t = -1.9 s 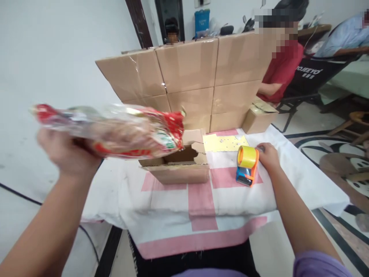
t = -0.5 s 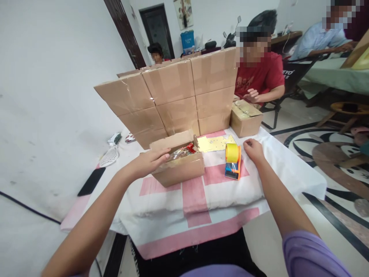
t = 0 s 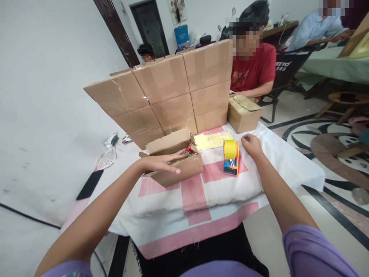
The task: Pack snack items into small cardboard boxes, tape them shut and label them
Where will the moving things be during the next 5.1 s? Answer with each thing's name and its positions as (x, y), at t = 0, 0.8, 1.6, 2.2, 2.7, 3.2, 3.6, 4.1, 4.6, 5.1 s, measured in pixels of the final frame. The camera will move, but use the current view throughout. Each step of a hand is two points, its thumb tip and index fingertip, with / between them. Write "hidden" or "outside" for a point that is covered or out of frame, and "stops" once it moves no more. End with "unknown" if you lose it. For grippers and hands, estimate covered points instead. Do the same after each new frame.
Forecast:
red and clear snack bag: (186, 152) (173, 154) hidden hidden hidden hidden hidden hidden hidden hidden
orange and blue tape dispenser with yellow roll: (231, 157) (231, 157) (231, 157) (220, 157) (216, 155) (218, 155) (214, 159) (215, 162) (215, 160) (221, 160)
strip of clear tape: hidden hidden hidden hidden hidden hidden hidden hidden (210, 183) (213, 193)
left hand: (180, 172)/(187, 154) (149, 165)/(142, 154) (179, 165)/(175, 154) (188, 168)/(178, 153) (191, 163)/(183, 153) (191, 164)/(186, 156) (193, 165)/(191, 157) (209, 172)/(210, 177) (210, 187)/(213, 192) (212, 199)/(213, 206)
right hand: (243, 140)/(241, 141) (194, 153)/(184, 152) (206, 152)/(205, 142) (216, 154)/(222, 158) (220, 140)/(221, 151) (223, 145)/(224, 156) (218, 151)/(221, 161) (224, 156)/(222, 168) (226, 153)/(222, 166) (235, 149)/(227, 160)

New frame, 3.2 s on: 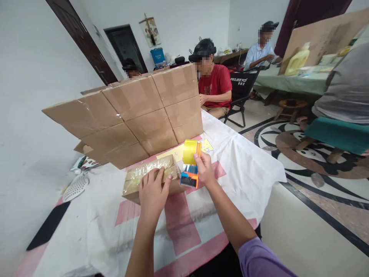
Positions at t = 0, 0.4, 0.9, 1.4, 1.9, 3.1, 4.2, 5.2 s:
orange and blue tape dispenser with yellow roll: (191, 163) (188, 168) (187, 170) (187, 168) (192, 167) hidden (203, 175) (186, 164)
strip of clear tape: hidden hidden hidden (186, 192) (190, 202) (206, 212) (104, 233) (153, 208)
left hand: (168, 176)/(164, 168) (170, 177)/(168, 169) (184, 181)/(188, 186) (186, 196)/(191, 201) (190, 208)/(194, 215) (203, 220)/(211, 223) (96, 215)/(101, 215) (155, 211)/(151, 188)
right hand: (194, 153)/(198, 163) (190, 159)/(195, 169) (194, 164)/(195, 175) (197, 161)/(197, 173) (203, 155)/(200, 167) unknown

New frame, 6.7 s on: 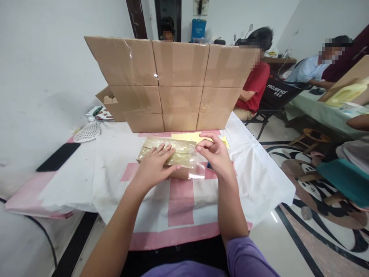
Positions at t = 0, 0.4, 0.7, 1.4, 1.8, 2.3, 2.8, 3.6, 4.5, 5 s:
strip of clear tape: (197, 165) (188, 153) (199, 153) (194, 153) stops
left hand: (179, 166)/(175, 150) (180, 169)/(175, 151) (180, 168)/(175, 150) (180, 168)/(175, 150) (180, 168)/(178, 150) (188, 167)/(191, 150) (193, 166)/(199, 159) stops
right hand: (196, 148)/(200, 138) (191, 140)/(192, 133) (202, 144)/(205, 132) (193, 142)/(194, 134) (192, 141)/(192, 133) (190, 143)/(191, 133) (190, 141)/(192, 135) (186, 141)/(192, 145) (234, 138)/(233, 140) (227, 145)/(223, 144)

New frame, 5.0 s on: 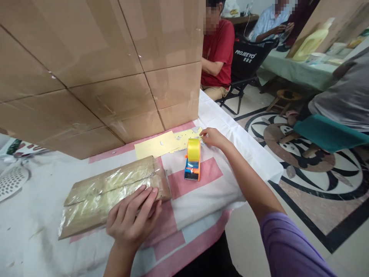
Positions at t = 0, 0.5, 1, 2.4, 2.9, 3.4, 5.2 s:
small cardboard box with taped flaps: (114, 197) (122, 192) (120, 188) hidden (115, 186) hidden (123, 169)
strip of clear tape: (153, 175) (151, 177) (148, 181) hidden (122, 186) hidden (154, 180)
small white label sticker: (200, 132) (201, 136) (200, 135) (159, 180) (159, 180) (158, 180) (168, 184)
left hand: (156, 196)/(157, 189) (155, 195)/(157, 189) (148, 199)/(151, 196) unknown
right hand: (204, 139)/(199, 138) (205, 141)/(202, 142) (200, 134)/(200, 135) (162, 180)/(158, 174) (161, 184)/(154, 182) (162, 191)/(154, 176) (154, 216)/(174, 157)

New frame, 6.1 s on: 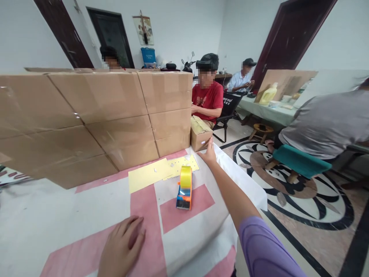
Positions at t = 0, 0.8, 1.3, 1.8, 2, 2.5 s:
small cardboard box with notched flaps: hidden outside outside (4, 156) outside outside
left hand: (142, 231)/(142, 220) (135, 235)/(139, 234) (75, 211)/(80, 208) (36, 150)/(28, 142) (14, 144)/(11, 147) outside
right hand: (197, 152)/(213, 137) (201, 172)/(203, 166) (203, 172)/(203, 168) (202, 173)/(202, 169) (202, 174)/(201, 170) (186, 170)/(189, 165)

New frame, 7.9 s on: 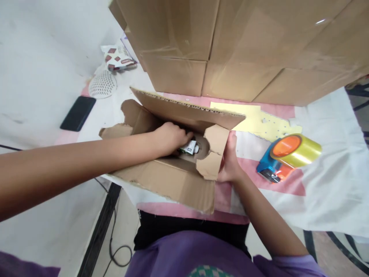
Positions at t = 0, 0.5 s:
left hand: (177, 152)/(186, 139) (184, 149)/(188, 135)
right hand: (201, 181)/(228, 131) (201, 174)/(227, 131)

